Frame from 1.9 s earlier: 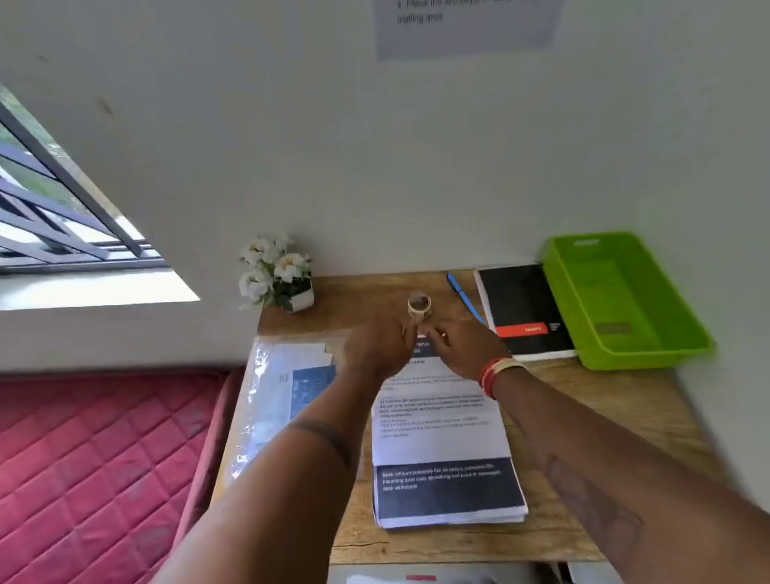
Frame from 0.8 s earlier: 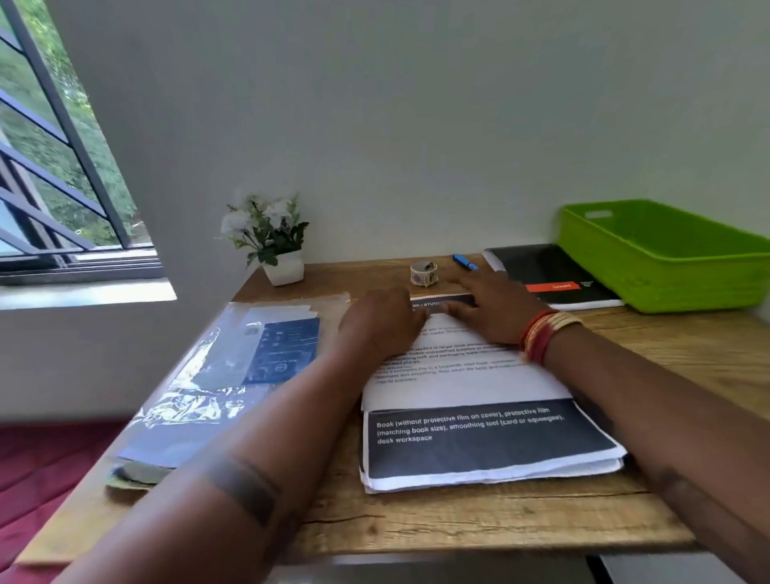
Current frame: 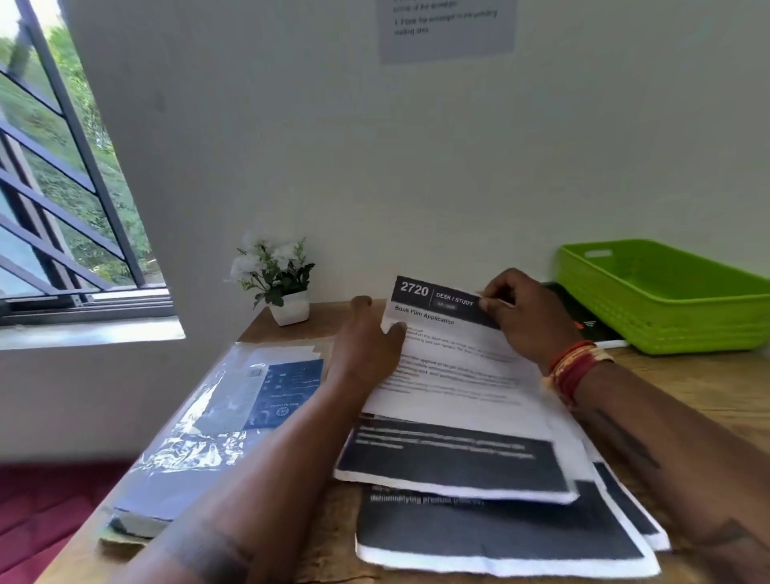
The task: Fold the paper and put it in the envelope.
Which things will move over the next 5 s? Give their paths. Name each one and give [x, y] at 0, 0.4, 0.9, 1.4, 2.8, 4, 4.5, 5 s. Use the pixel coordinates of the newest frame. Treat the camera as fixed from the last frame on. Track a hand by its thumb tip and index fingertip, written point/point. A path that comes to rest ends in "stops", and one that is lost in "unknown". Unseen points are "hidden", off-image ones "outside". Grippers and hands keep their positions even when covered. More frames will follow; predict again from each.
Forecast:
printed paper sheet headed 2720: [457, 388] [431, 378] [440, 388] [419, 395] [445, 398] stops
left hand: [397, 321]/[374, 301] [391, 299]/[388, 307] [440, 325]/[439, 307] [442, 316]/[445, 309] [436, 354]/[446, 337] [436, 357]/[446, 338] [437, 356]/[446, 342] [437, 355]/[440, 338]
right hand: [482, 302]/[489, 299] [488, 312]/[494, 305] [467, 313]/[478, 333] [453, 316]/[455, 343] [452, 373]/[464, 358] [465, 393]/[462, 370] [462, 351]/[446, 350] [457, 342]/[438, 340]

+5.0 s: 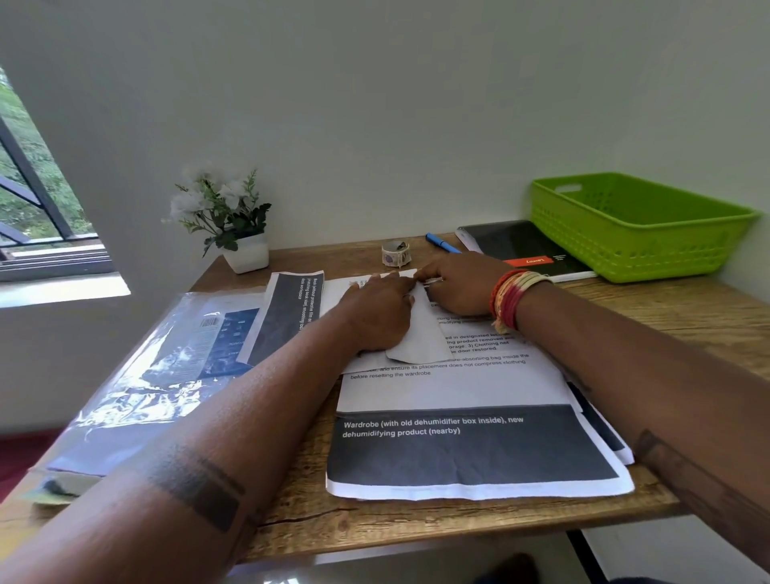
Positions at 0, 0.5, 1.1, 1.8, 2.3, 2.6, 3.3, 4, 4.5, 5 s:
printed paper sheet headed 2720: [417, 334] [417, 331] [416, 334] [416, 333] [425, 329] [433, 335] [444, 318] [455, 308] [444, 309] [403, 313]
left hand: [408, 294]/[410, 278] [406, 294]/[414, 283] [409, 293]/[412, 277] [407, 294]/[412, 284] [417, 296]/[412, 259] [428, 300]/[418, 255] [418, 296]/[426, 271] [462, 341]/[437, 281] [461, 348]/[434, 278] [389, 300]/[406, 300]
right hand: [429, 280]/[409, 280] [417, 273]/[421, 283] [425, 314]/[417, 269] [446, 356]/[407, 281] [431, 267]/[439, 270] [420, 279]/[427, 282] [448, 243]/[449, 245] [451, 268]/[465, 231] [437, 254]/[428, 246] [413, 297]/[404, 281]

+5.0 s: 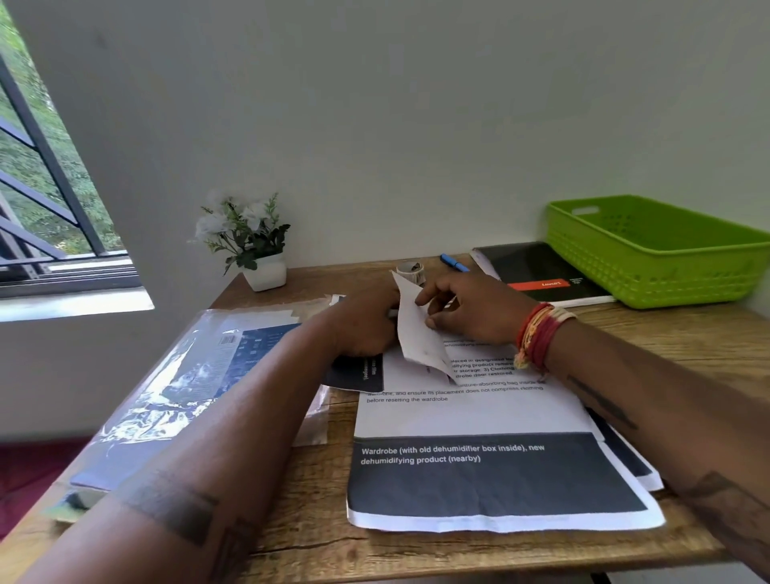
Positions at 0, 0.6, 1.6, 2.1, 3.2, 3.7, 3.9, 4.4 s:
printed paper sheet headed 2720: [416, 335] [412, 347] [416, 349] [419, 349] [418, 348] [433, 349] [444, 352] [464, 341]
left hand: [403, 322]/[419, 322] [410, 320]/[406, 290] [413, 322]/[423, 300] [413, 322]/[418, 297] [413, 324]/[417, 297] [427, 322]/[426, 298] [438, 323]/[431, 303] [440, 329]/[437, 306]
right hand: [426, 320]/[418, 303] [418, 325]/[416, 315] [439, 375]/[453, 360] [444, 330]/[431, 328] [454, 301]/[422, 290] [435, 289]/[441, 297] [436, 291]/[440, 292] [454, 268]/[457, 269]

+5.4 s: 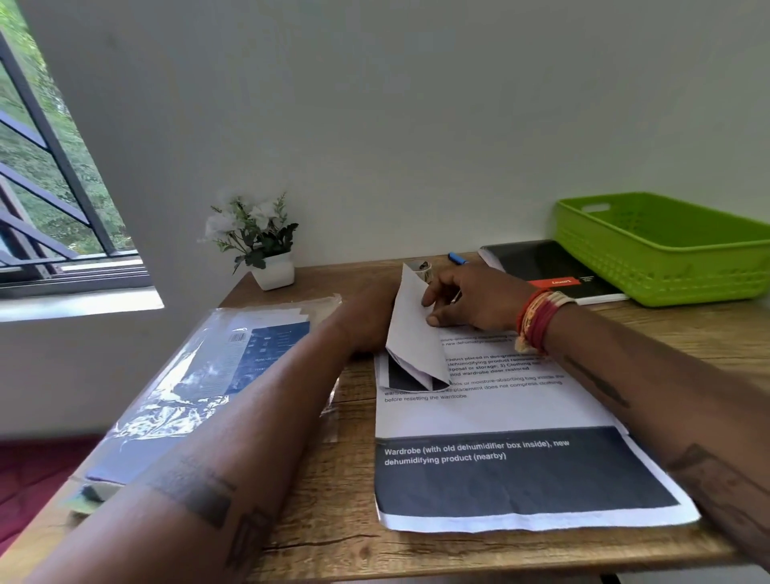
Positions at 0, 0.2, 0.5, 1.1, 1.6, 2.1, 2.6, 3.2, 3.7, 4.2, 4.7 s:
printed paper sheet headed 2720: [414, 335] [412, 336] [408, 342] [415, 345] [424, 353] stops
left hand: [414, 314]/[417, 311] [396, 288]/[409, 288] [391, 290]/[400, 284] [392, 308]/[404, 292] [420, 314]/[435, 297] [417, 317]/[432, 298] [419, 316]/[423, 296] stops
right hand: [427, 320]/[424, 303] [426, 319]/[420, 308] [427, 304]/[425, 304] [426, 313]/[424, 306] [429, 323]/[453, 317] [445, 365]/[468, 349] [443, 301]/[445, 303] [449, 305]/[428, 311] [428, 312]/[422, 282] [445, 362]/[432, 294] [461, 386]/[427, 306]

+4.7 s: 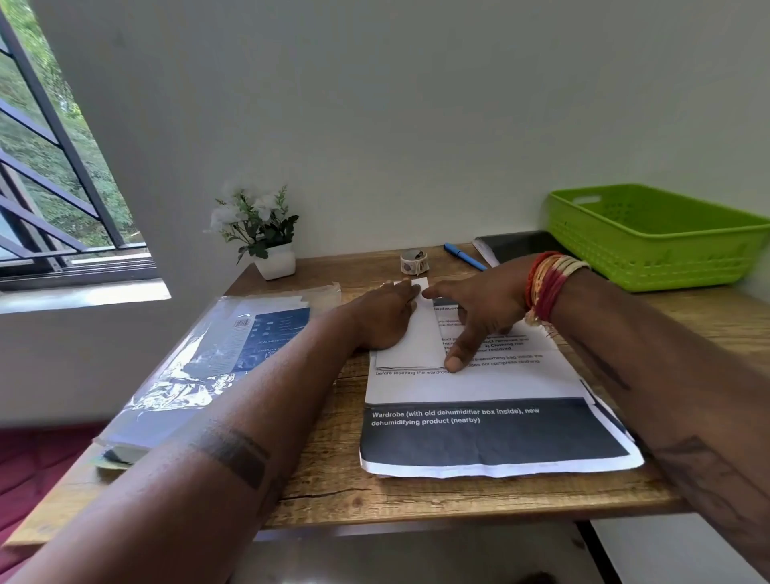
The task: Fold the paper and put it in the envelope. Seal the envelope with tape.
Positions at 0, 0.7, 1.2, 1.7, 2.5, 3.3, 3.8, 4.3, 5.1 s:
printed paper sheet headed 2720: [417, 331] [401, 338] [401, 338] [401, 338] [401, 338] [429, 336] [435, 331] [422, 301] [456, 285]
white envelope: hidden hidden [152, 431] [100, 444] [216, 313] [275, 336] [286, 339] [289, 337] [308, 325]
left hand: [413, 301]/[415, 283] [372, 291]/[391, 274] [114, 379]/[184, 367] [62, 344]/[80, 310] [252, 260]/[256, 235] [408, 334]/[407, 299] [418, 341]/[416, 306] [424, 342]/[416, 313] [446, 323]/[432, 294]
right hand: [449, 363]/[420, 292] [399, 319]/[395, 295] [166, 498]/[168, 429] [105, 386]/[129, 379] [322, 223]/[338, 242] [416, 280]/[427, 286] [407, 280]/[415, 271] [437, 256]/[437, 256] [445, 280]/[438, 282]

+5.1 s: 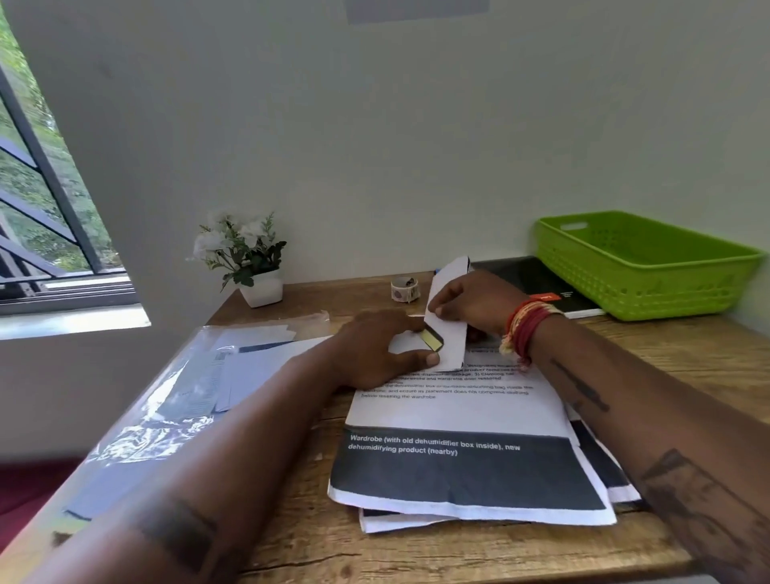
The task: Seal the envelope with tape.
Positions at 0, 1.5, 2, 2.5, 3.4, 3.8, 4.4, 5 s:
printed paper sheet headed 2720: [449, 315] [438, 289] [423, 293] [421, 304] [421, 311] [424, 311] [424, 321] [428, 320]
white envelope: [295, 359] [279, 375] [276, 373] stops
left hand: [439, 356]/[424, 324] [432, 345]/[403, 313] [431, 349]/[403, 314] [429, 354]/[401, 292] stops
right hand: [437, 309]/[429, 311] [417, 303]/[423, 310] [417, 305]/[418, 280] [434, 302]/[437, 277] [429, 326]/[427, 281] [426, 326]/[434, 290] [431, 307]/[428, 306] [447, 310]/[454, 312]

